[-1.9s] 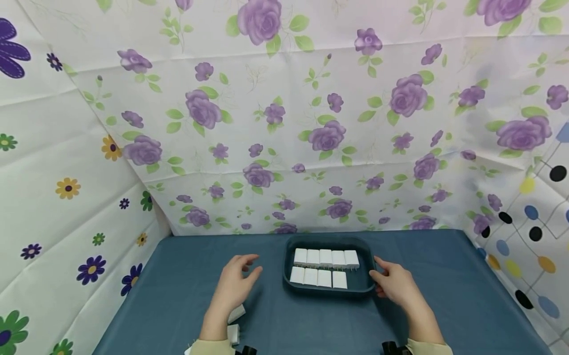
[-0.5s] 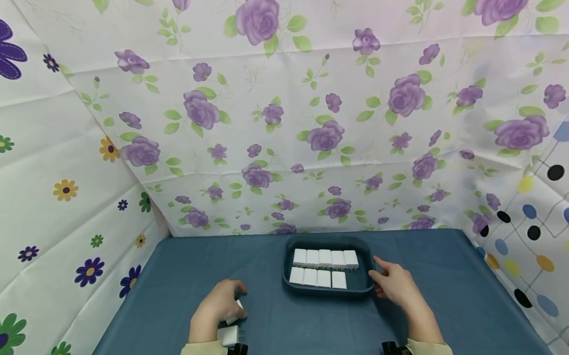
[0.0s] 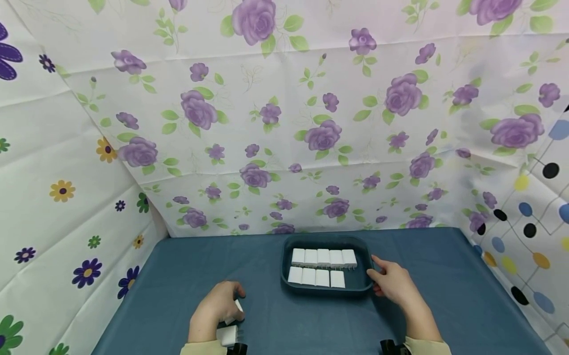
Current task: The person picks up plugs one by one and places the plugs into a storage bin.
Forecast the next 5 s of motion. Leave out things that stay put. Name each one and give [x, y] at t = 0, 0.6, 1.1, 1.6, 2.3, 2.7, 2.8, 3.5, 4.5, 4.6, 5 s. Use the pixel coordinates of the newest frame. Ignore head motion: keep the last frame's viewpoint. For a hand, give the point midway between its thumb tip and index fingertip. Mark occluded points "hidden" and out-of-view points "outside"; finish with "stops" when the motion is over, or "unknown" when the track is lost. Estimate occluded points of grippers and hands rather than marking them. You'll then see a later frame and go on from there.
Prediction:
white charger plug: [236, 310] [237, 308] [236, 308] [236, 307] [236, 305] [236, 303] [236, 303] [235, 298] [250, 282] [251, 282] [256, 279]
left hand: [243, 304] [241, 304] [238, 307] [238, 306] [239, 304] [239, 302] [239, 301] [239, 295] [255, 274] [255, 273] [261, 271]

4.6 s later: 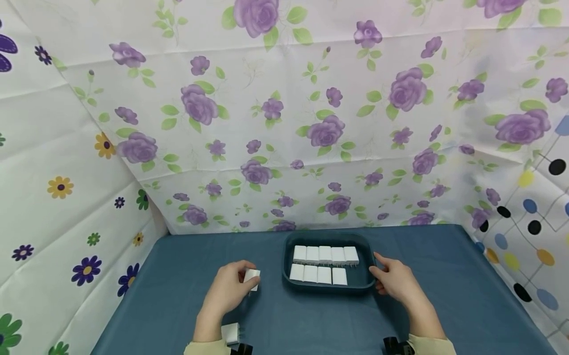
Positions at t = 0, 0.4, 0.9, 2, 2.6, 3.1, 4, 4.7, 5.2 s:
white charger plug: [252, 279] [257, 277] [293, 273] [355, 272] [355, 274] stops
left hand: [257, 271] [263, 268] [295, 264] [353, 268] [351, 269] [351, 262] [277, 282] [244, 333] [231, 332]

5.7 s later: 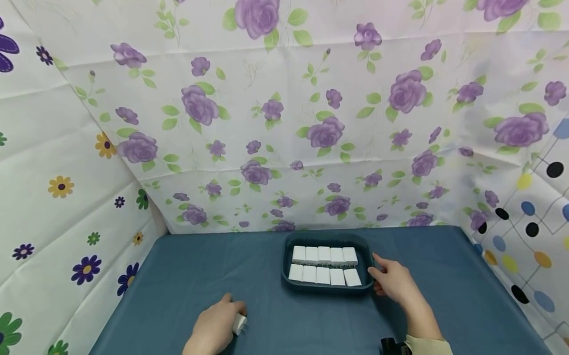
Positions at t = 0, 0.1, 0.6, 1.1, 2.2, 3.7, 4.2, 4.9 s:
white charger plug: [239, 323] [240, 322] [240, 316] [242, 310] [287, 264] [301, 252] stops
left hand: [235, 320] [236, 319] [242, 315] [240, 310] [288, 260] [296, 246] stops

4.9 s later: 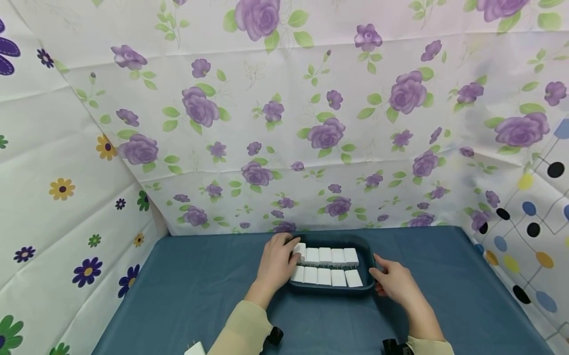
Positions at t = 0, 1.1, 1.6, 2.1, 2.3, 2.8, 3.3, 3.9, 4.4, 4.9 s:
white charger plug: [195, 350] [195, 350] [195, 350] [195, 351] [196, 353] [199, 354] [205, 344] [236, 309] [271, 292] [302, 259]
left hand: [296, 244] [219, 313] [196, 349] [203, 344] [208, 349] [205, 352] [214, 340] [244, 304] [276, 285] [304, 254]

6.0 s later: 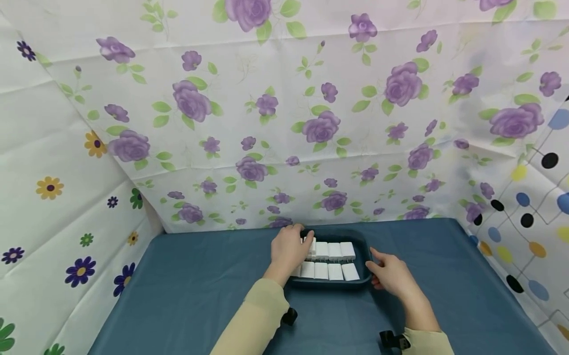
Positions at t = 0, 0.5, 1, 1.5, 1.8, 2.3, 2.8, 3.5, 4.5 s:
left hand: [305, 229] [277, 221] [264, 229] [262, 232] [267, 236] [262, 236] [258, 237] [256, 235] [248, 246]

